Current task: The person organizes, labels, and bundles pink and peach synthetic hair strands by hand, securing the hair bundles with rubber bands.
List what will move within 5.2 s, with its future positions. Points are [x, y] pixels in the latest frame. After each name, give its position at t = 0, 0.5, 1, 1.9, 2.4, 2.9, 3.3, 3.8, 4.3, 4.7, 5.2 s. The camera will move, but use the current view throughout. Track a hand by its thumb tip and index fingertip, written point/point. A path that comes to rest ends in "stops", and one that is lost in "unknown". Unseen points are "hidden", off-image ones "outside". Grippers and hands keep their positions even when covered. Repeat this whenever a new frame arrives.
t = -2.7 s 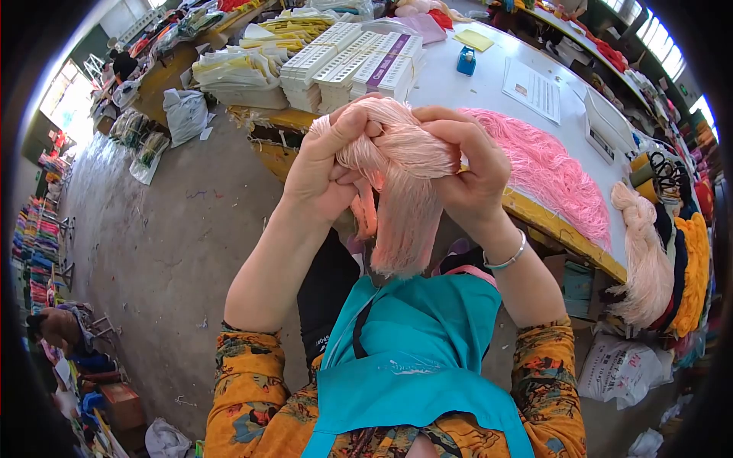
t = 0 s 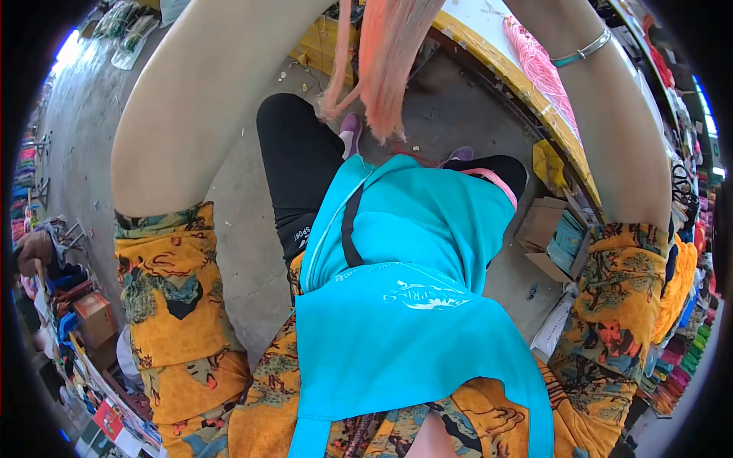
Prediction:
peach hair bundle: hidden hidden outside outside [540, 25] [577, 65] [509, 4] outside outside outside outside

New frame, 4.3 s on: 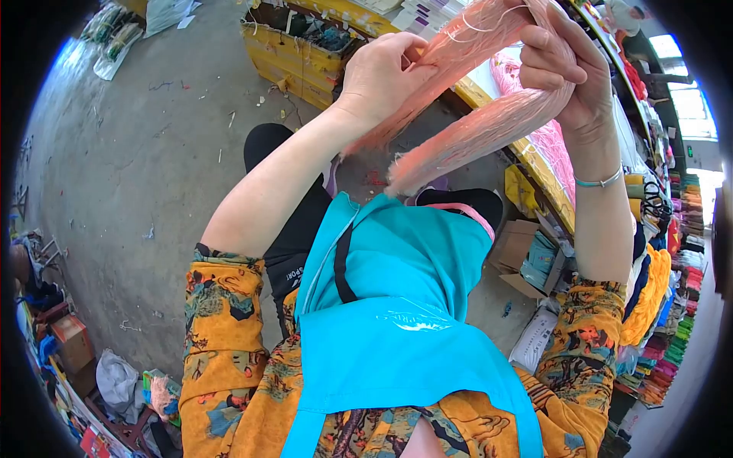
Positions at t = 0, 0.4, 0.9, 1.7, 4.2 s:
peach hair bundle: [521, 40] [508, 42] [499, 49] [495, 47] hidden
left hand: [429, 69]/[424, 44] [407, 51]/[409, 42] [408, 56]/[418, 63] [424, 68]/[433, 79] unknown
right hand: [579, 23]/[568, 21] outside [568, 7]/outside [590, 9]/[586, 21] unknown

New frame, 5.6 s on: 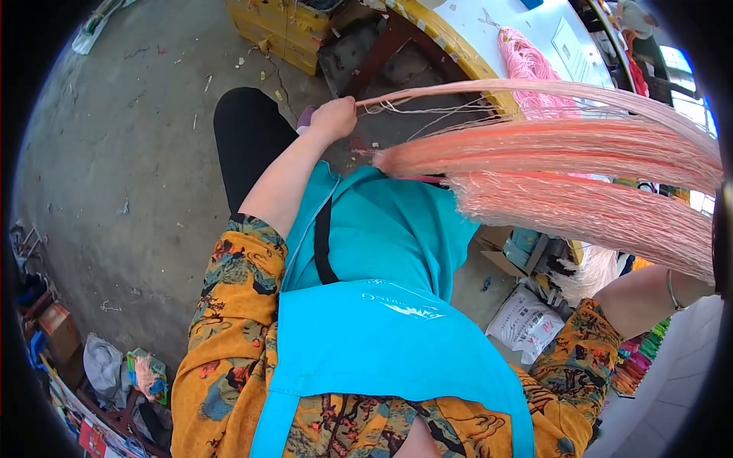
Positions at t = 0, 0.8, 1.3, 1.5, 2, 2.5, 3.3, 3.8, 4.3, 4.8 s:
peach hair bundle: [607, 172] [644, 119] [618, 104] [620, 103] [598, 108] [548, 117] [471, 142] [497, 94] [557, 115] [525, 79]
left hand: [351, 107]/[347, 110] [346, 91]/[352, 79] [381, 67]/[421, 42] [298, 74]/[311, 67] [359, 61]/outside [446, 143]/[444, 138] [474, 120]/[459, 119] [535, 130]/[512, 114] [562, 131]/[539, 113] [509, 92]/[450, 81]

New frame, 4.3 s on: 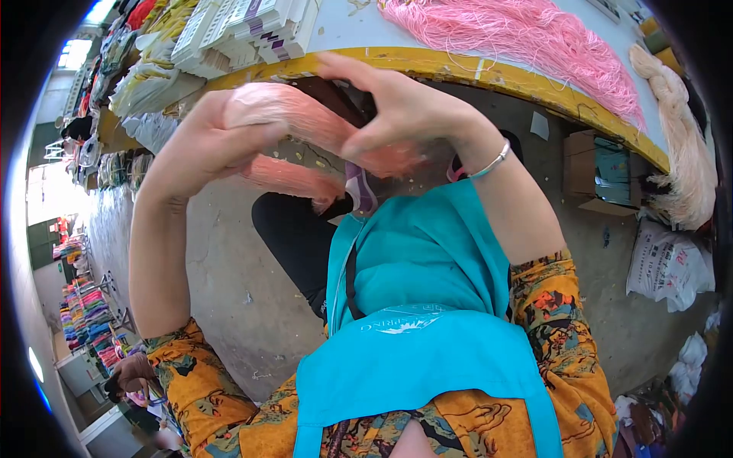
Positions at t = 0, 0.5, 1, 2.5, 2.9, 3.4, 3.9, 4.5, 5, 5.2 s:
peach hair bundle: [281, 111] [265, 105] [278, 234] [272, 150] [305, 159] [296, 169] [336, 144] outside [669, 238] [672, 253]
left hand: [280, 125]/[277, 127] [226, 167]/[263, 152] [361, 348]/[414, 248] [310, 182]/[310, 161] [321, 177]/[324, 146] [242, 162]/[232, 126] [339, 145]/[335, 96] unknown
right hand: [354, 154]/[319, 73] [284, 82]/[278, 70] [297, 196]/[280, 170] [303, 133]/[296, 114] [314, 170]/[325, 130] [361, 142]/[367, 153] [322, 151]/[333, 116] [364, 101]/outside unknown

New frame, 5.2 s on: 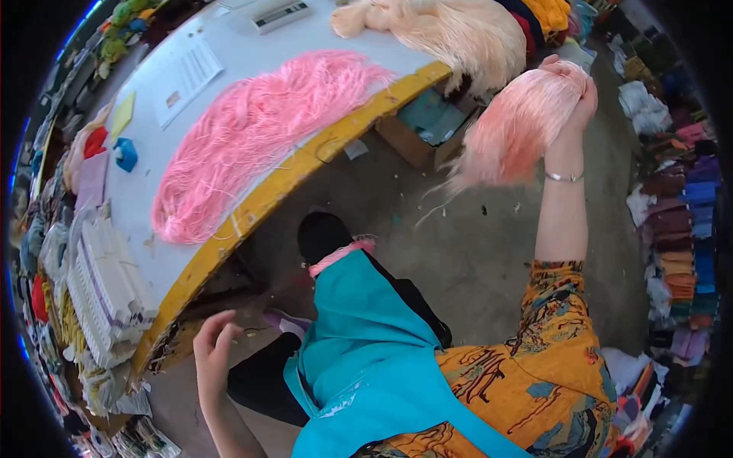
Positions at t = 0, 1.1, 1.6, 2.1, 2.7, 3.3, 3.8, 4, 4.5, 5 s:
peach hair bundle: [521, 120] [439, 66] stops
thin pink hair strand with yellow band: [338, 255] [338, 255] [331, 259] [320, 253] [313, 289] [316, 314] [335, 340] [317, 336] [284, 317] [256, 296]
left hand: [231, 328]/[233, 316] [294, 286]/[293, 276] [318, 281]/[301, 259] [310, 283]/[298, 264] [287, 323]/[295, 322] [280, 334]/[286, 327] [271, 346]/[282, 342] [272, 340]/[288, 342] [240, 333]/[252, 308] [161, 424]/[160, 412]
right hand: [585, 77]/[564, 61] [365, 163]/[362, 157] [339, 257]/[337, 250] [312, 259]/[315, 263] [299, 313]/[294, 319] [296, 325]/[293, 334] [282, 308]/[295, 310] [279, 319]/[289, 315] [280, 335]/[267, 331] [149, 295]/[156, 309]

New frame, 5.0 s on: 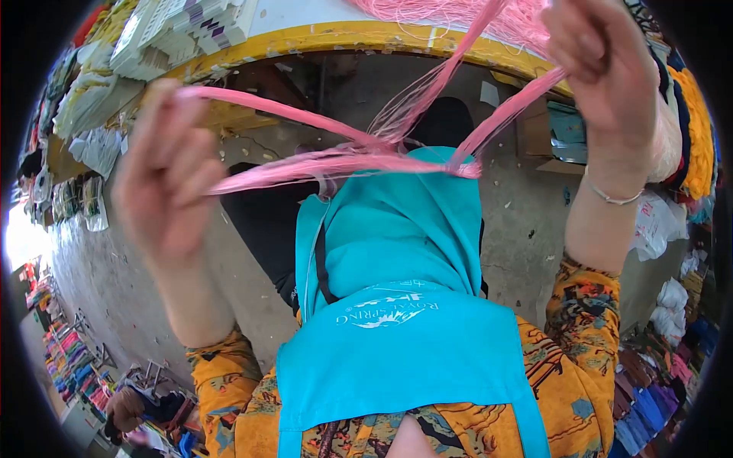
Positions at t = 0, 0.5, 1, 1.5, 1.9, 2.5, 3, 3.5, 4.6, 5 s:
thin pink hair strand with yellow band: [533, 92] [436, 44] [343, 60] [327, 106] [356, 122] [358, 125] [361, 132] [364, 135] [359, 135] [355, 141]
thin pink hair strand: [212, 97] [115, 141] [271, 107] [286, 177] [303, 146] [309, 150] [315, 152] stops
left hand: [149, 112]/[178, 82] [63, 157]/[91, 104] [276, 130]/[282, 104] [316, 168]/[345, 172] [342, 133]/[358, 112] [347, 133]/[357, 124] [352, 138]/[362, 132] [356, 139]/[364, 132] [350, 141]/[355, 137] [352, 146]/[359, 146]
right hand: outside outside [298, 109]/[294, 117] [339, 111]/[342, 124] [375, 137]/[371, 136] [372, 123]/[368, 142] [372, 138]/[377, 142] [379, 133]/[376, 148] [369, 133]/[369, 143] [370, 142]/[366, 137]

